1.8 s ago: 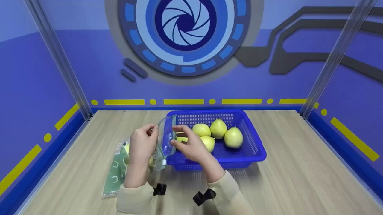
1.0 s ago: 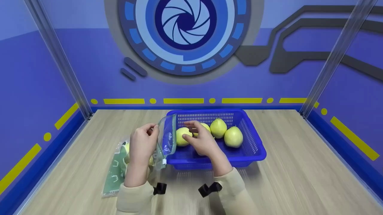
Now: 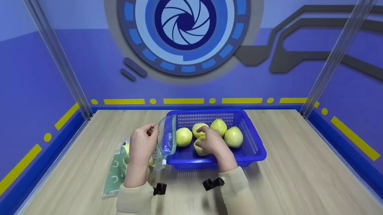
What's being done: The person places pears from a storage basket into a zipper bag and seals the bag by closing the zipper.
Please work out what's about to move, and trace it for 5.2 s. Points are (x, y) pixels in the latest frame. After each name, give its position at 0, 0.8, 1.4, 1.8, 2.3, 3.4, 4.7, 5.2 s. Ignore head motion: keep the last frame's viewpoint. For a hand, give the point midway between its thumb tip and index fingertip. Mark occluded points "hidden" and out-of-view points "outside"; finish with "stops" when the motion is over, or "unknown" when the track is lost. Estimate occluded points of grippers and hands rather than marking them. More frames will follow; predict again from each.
yellow-green pear: (202, 147) (203, 149) (203, 149) (202, 146) (201, 141) (199, 129) (180, 132) (170, 137)
right hand: (199, 139) (203, 151) (202, 151) (201, 146) (199, 140) (198, 126) (180, 128) (170, 133)

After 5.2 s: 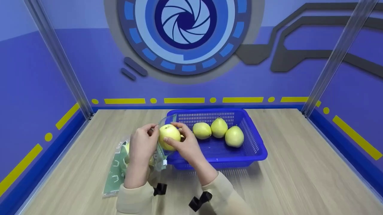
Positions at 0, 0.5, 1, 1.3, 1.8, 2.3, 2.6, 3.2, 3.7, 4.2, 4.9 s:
right hand: (170, 133) (164, 137) (163, 140) (163, 141) (163, 141) (165, 140) (167, 138) (173, 134) (178, 132) (186, 128) (195, 124)

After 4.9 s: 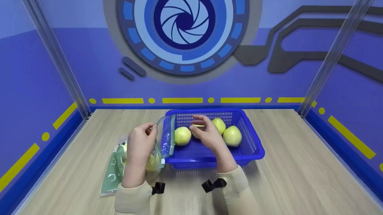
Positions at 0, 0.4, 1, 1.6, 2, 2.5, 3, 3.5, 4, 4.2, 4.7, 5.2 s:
large yellow-green pear: (232, 136) (232, 136) (232, 136) (232, 136) (232, 136) (232, 139) (232, 141) (232, 139) (230, 135) (227, 133) (221, 127) (214, 125)
right hand: (194, 124) (201, 121) (212, 118) (224, 125) (227, 131) (229, 139) (227, 141) (227, 141) (225, 136) (223, 133) (218, 128) (211, 125)

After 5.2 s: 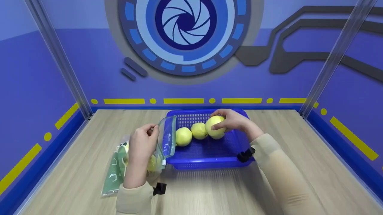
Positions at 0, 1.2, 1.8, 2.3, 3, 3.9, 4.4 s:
large yellow-green pear: (215, 126) (202, 128) (191, 129) (178, 133) (165, 137) hidden hidden
right hand: (212, 126) (200, 125) (191, 126) (178, 129) (162, 135) (162, 137) (165, 135)

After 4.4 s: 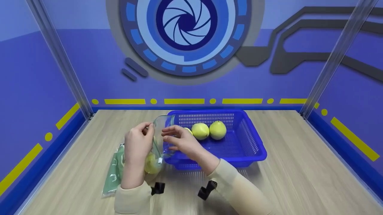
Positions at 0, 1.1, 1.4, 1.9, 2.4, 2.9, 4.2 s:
right hand: (166, 136) (178, 129) (183, 125) (193, 119) (201, 115) (207, 115) (214, 130)

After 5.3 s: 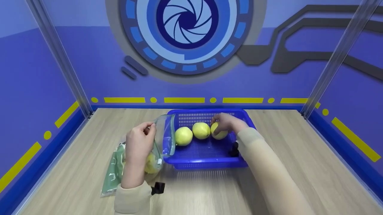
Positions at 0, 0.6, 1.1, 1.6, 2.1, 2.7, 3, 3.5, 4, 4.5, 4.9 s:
yellow-green pear: (219, 130) (217, 125) (216, 120) (212, 117) (205, 116) (201, 118) (198, 121) (190, 126) (179, 132) (167, 136) (163, 139)
right hand: (215, 132) (214, 125) (213, 120) (209, 116) (203, 115) (201, 116) (197, 118) (190, 124) (179, 129) (167, 134) (159, 138)

